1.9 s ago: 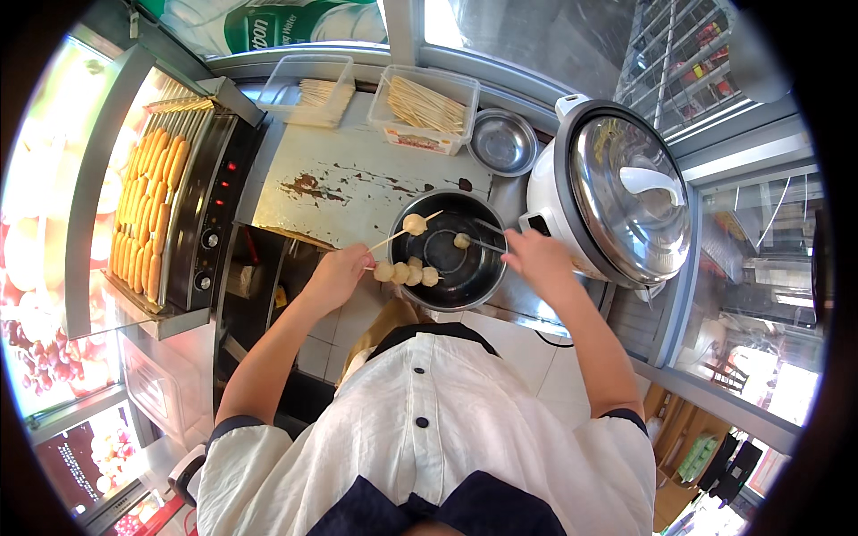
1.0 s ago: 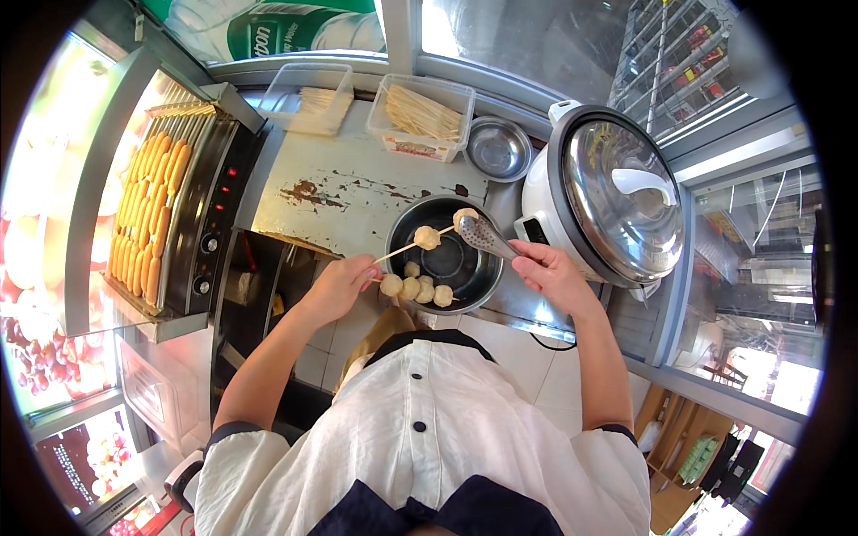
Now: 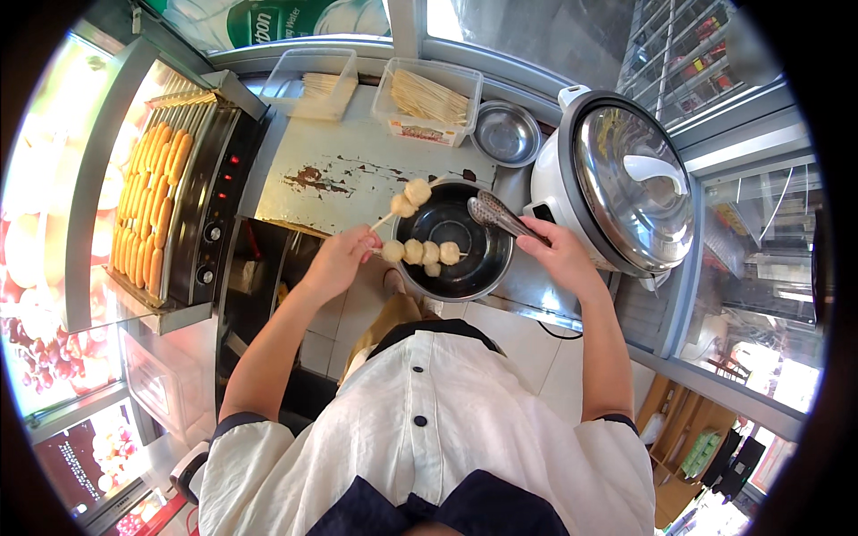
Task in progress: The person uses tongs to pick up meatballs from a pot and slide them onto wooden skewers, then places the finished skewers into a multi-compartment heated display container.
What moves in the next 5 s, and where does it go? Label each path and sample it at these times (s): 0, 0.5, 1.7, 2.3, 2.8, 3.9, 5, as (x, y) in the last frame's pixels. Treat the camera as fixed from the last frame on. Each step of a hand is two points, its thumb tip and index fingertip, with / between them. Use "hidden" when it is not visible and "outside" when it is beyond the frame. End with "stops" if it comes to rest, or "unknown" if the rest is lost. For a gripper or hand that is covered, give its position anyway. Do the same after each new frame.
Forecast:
metal tongs: (501, 217) (449, 260) (488, 219) (491, 209) (451, 267) (495, 220) (494, 241)
wooden skewer with meatballs: (408, 201) (395, 197) (430, 216) (428, 203) (396, 198) (441, 215) (434, 231)
wooden skewer with four meatballs: (421, 252) (405, 248) (421, 265) (431, 259) (408, 253) (431, 272) (432, 260)
pale meatball: (417, 192) (405, 186) (444, 212) (431, 201) (397, 196) (437, 215) hidden
pale meatball: (432, 268) (432, 268) (464, 197) (452, 195) (417, 187) (459, 214) hidden
left hand: (373, 238)/(376, 251) (359, 232)/(361, 244) (379, 237)/(379, 244) (385, 237)/(385, 248) (359, 238)/(363, 250) (389, 242)/(387, 250) (407, 254)/(405, 252)
right hand: (516, 246)/(517, 223) (450, 266)/(455, 255) (517, 238)/(509, 218) (513, 235)/(505, 223) (461, 282)/(468, 270) (528, 243)/(517, 229) (509, 269)/(508, 254)

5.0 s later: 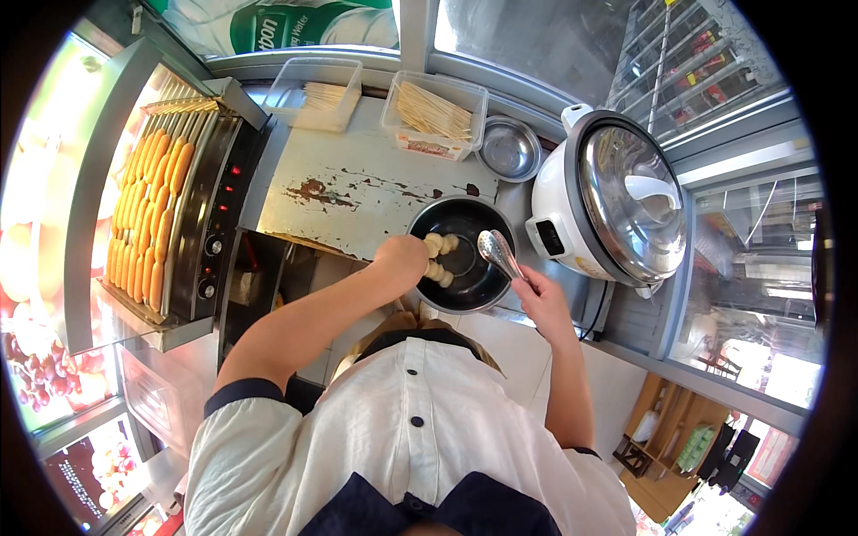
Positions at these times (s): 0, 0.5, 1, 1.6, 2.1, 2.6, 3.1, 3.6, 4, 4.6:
metal tongs: (500, 255) (511, 268) (456, 286) hidden hidden hidden hidden hidden hidden hidden
wooden skewer with meatballs: (440, 244) (434, 220) (280, 373) outside outside outside outside outside stops
wooden skewer with four meatballs: (437, 272) (449, 240) (297, 345) outside outside stops
left hand: (414, 266)/(411, 264) (417, 251)/(417, 264) (314, 401)/(327, 401) outside outside outside outside outside outside outside
right hand: (516, 282)/(513, 267) (513, 275)/(524, 259) (481, 253)/(480, 226) (317, 430)/(295, 427) (305, 481)/(293, 482) (284, 482)/(276, 486) (287, 477)/(280, 480) (289, 473)/(282, 475) (282, 487)/(276, 488) outside

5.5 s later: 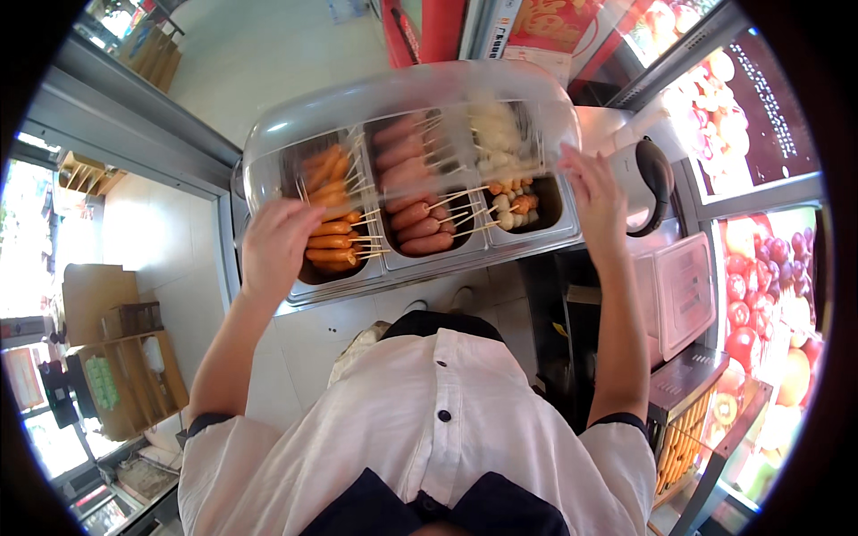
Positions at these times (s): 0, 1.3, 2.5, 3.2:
black inner pot: hidden outside outside (565, 522)
clear plastic display lid: (409, 127) (591, 274) stops
left hand: (313, 224)/(318, 209) (518, 356)/(545, 357) (538, 502)/(542, 500) (555, 483)/(557, 479)
right hand: (574, 173)/(566, 146) (495, 483)/(509, 489) outside (466, 531)/outside

